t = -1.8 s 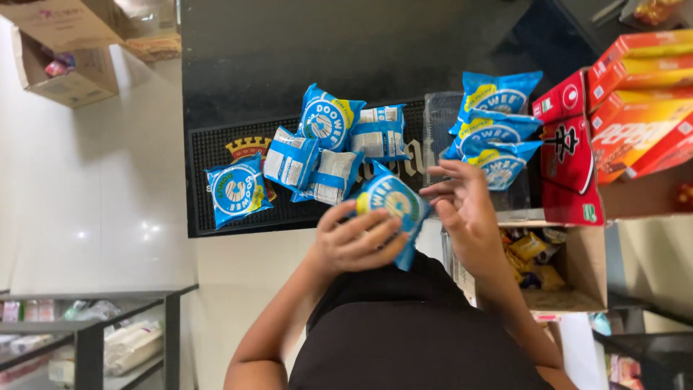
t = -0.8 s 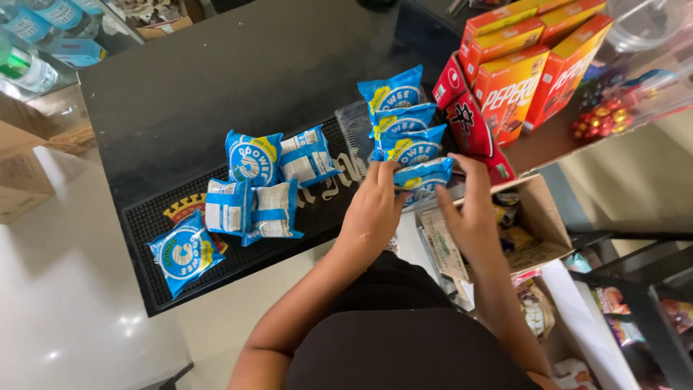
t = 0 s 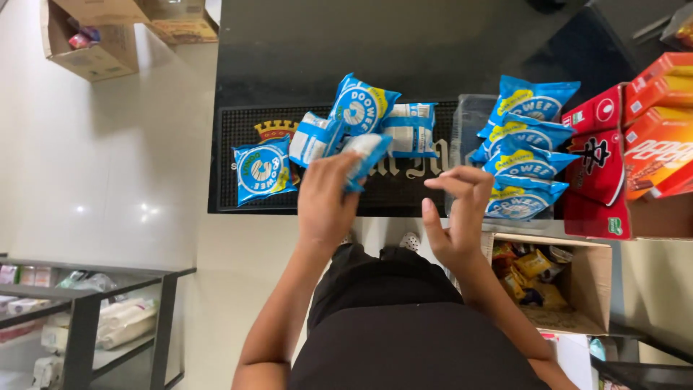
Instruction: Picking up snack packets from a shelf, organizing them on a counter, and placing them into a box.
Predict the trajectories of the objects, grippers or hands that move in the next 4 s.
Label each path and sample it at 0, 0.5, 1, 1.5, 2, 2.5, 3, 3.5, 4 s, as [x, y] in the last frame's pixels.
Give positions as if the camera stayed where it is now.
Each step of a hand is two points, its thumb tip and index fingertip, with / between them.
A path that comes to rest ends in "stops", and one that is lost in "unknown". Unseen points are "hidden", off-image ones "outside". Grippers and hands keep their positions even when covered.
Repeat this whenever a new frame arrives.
blue Doowee snack packet: [365, 157] [418, 192] [440, 135] [520, 212] [540, 217] [533, 215] stops
left hand: [352, 189]/[362, 159] [380, 167]/[390, 158] [441, 150]/[433, 110] [510, 226]/[529, 190] [535, 232]/[561, 191] [514, 229]/[552, 199] [524, 169]/[501, 133] [492, 173]/[486, 132] [424, 145]/[434, 126]
right hand: [426, 200]/[432, 182] [430, 202]/[444, 168] [525, 211]/[561, 186] [545, 215]/[585, 180] [560, 209]/[558, 190] [539, 214]/[550, 188] [622, 203]/[600, 153] [602, 210]/[597, 160] [590, 209]/[627, 184]

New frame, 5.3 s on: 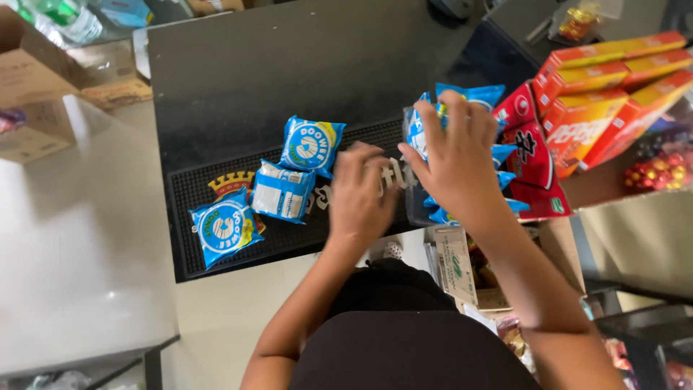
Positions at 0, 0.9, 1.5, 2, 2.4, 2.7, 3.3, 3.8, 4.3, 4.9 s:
blue Doowee snack packet: [476, 211] [476, 211] [476, 211] [476, 211] [476, 211] [476, 211] [476, 211] [474, 213] [540, 139] [657, 168]
blue Doowee snack packet: [311, 145] [393, 209] [430, 197] [426, 191] stops
blue Doowee snack packet: [281, 192] [281, 192] [281, 192] [281, 192] [302, 192] [354, 210] [355, 172] [360, 161] [366, 160] [483, 170]
left hand: [403, 186]/[391, 164] [380, 220]/[389, 181] [416, 171]/[406, 169] [364, 190]/[359, 175] [314, 200]/[279, 167] [333, 216]/[354, 192] [366, 178]/[355, 162] [372, 161]/[359, 146] [376, 152]/[355, 125] [484, 185]/[486, 141]
right hand: [404, 147]/[421, 105] [397, 228]/[411, 208] [502, 231]/[513, 220] [431, 221]/[419, 214] [390, 227]/[375, 218] [361, 247]/[349, 187] [490, 207]/[496, 184] [482, 229]/[478, 200] [542, 148]/[574, 129] [684, 201]/outside

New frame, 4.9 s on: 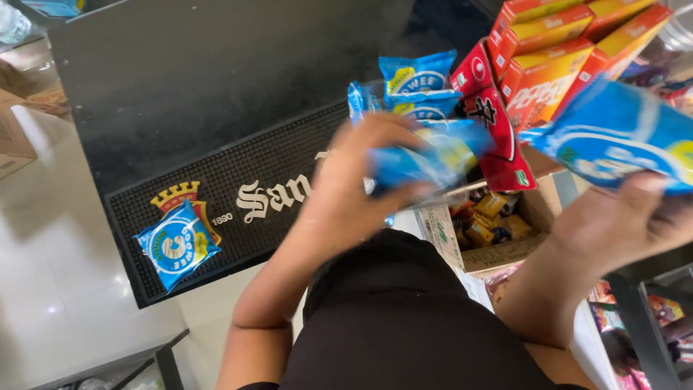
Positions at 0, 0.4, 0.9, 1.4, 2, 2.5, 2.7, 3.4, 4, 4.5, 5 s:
blue Doowee snack packet: [617, 139] [632, 172] [567, 166] [423, 179] [317, 157] [310, 163] [303, 158] [385, 303] [389, 242] [310, 167] [303, 165]
blue Doowee snack packet: [363, 102] [363, 102] [363, 102] [363, 102] [363, 102] [363, 102] [363, 102] [363, 102] [363, 102] [363, 102] [358, 124]
blue Doowee snack packet: [428, 159] hidden hidden hidden [432, 203] [428, 196] [428, 199] [470, 229] [450, 193] [431, 194] [438, 185]
left hand: [423, 184]/[413, 138] [451, 192]/[463, 181] [460, 193]/[470, 172] [417, 219]/[407, 158] [312, 168]/[301, 150] [305, 170]/[296, 152] [297, 168]/[287, 150] [425, 285]/[410, 223] [420, 201]/[402, 177] [293, 137]/[286, 133] [267, 170]/[268, 163]
right hand: [644, 179]/[683, 151] [642, 203]/outside [580, 184]/[615, 164] [450, 188]/[464, 151] [414, 215]/[409, 191] [425, 209]/[421, 182] [426, 206]/[426, 186] [474, 239]/[507, 226] [430, 211]/[435, 188] [428, 218]/[437, 185] [361, 180]/[358, 152]

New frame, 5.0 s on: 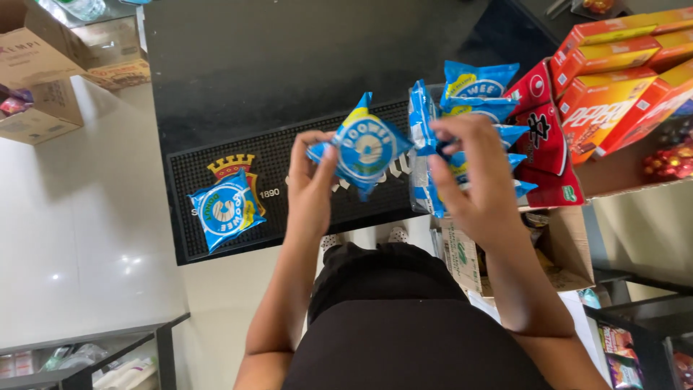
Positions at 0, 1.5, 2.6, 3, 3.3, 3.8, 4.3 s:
blue Doowee snack packet: [365, 146] [406, 90] [487, 46] [524, 40] [518, 36] [479, 37] [462, 40]
blue Doowee snack packet: [421, 116] hidden [435, 120] [429, 110] [437, 114] [440, 126] [434, 116]
left hand: [329, 147]/[330, 141] [415, 111]/[386, 111] [426, 139]/[416, 83] [433, 134]/[424, 77] [444, 143]/[438, 80] [430, 135]/[424, 111] [447, 130]/[427, 84]
right hand: [430, 157]/[432, 131] [437, 124]/[435, 110] [476, 90]/[493, 40] [519, 79]/[538, 24] [499, 79]/[512, 36] [478, 63]/[485, 24] [454, 44]/[470, 16]

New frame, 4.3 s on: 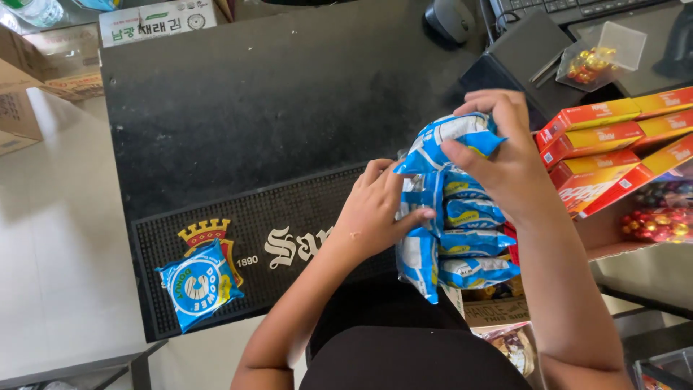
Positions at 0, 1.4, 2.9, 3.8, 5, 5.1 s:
blue Doowee snack packet: [453, 141] [427, 168] [412, 179] [410, 170] [424, 159] [424, 159]
blue Doowee snack packet: [199, 285] [199, 285] [199, 285] [199, 285] [198, 280] [206, 273]
left hand: [436, 218]/[414, 167] [435, 222]/[422, 182] [416, 189]/[400, 160] [410, 184]/[408, 156] [177, 291]/[147, 270] [189, 287]/[152, 263]
right hand: [445, 148]/[461, 114] [444, 173]/[427, 130] [437, 174]/[410, 162] [437, 169]/[414, 155] [212, 271]/[227, 252] [218, 274]/[233, 249]

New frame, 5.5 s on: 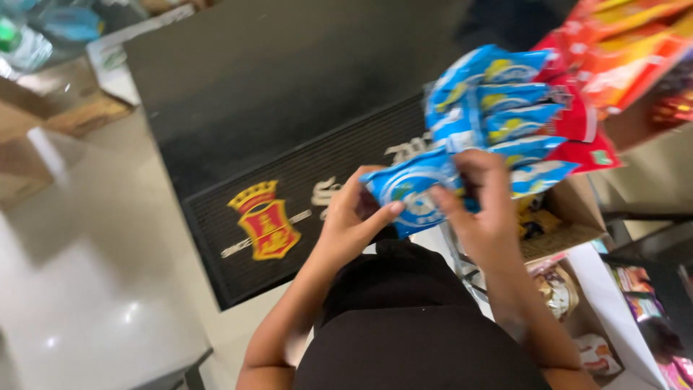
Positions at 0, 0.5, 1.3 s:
blue Doowee snack packet: [417, 191] [538, 126] [548, 184]
clear plastic tray: [496, 132] [497, 135] [494, 177]
left hand: [400, 207]/[390, 176] [476, 149]/[449, 121] [518, 200]/[507, 148]
right hand: [434, 191]/[458, 158] [579, 124]/[600, 93] [549, 200]/[574, 164]

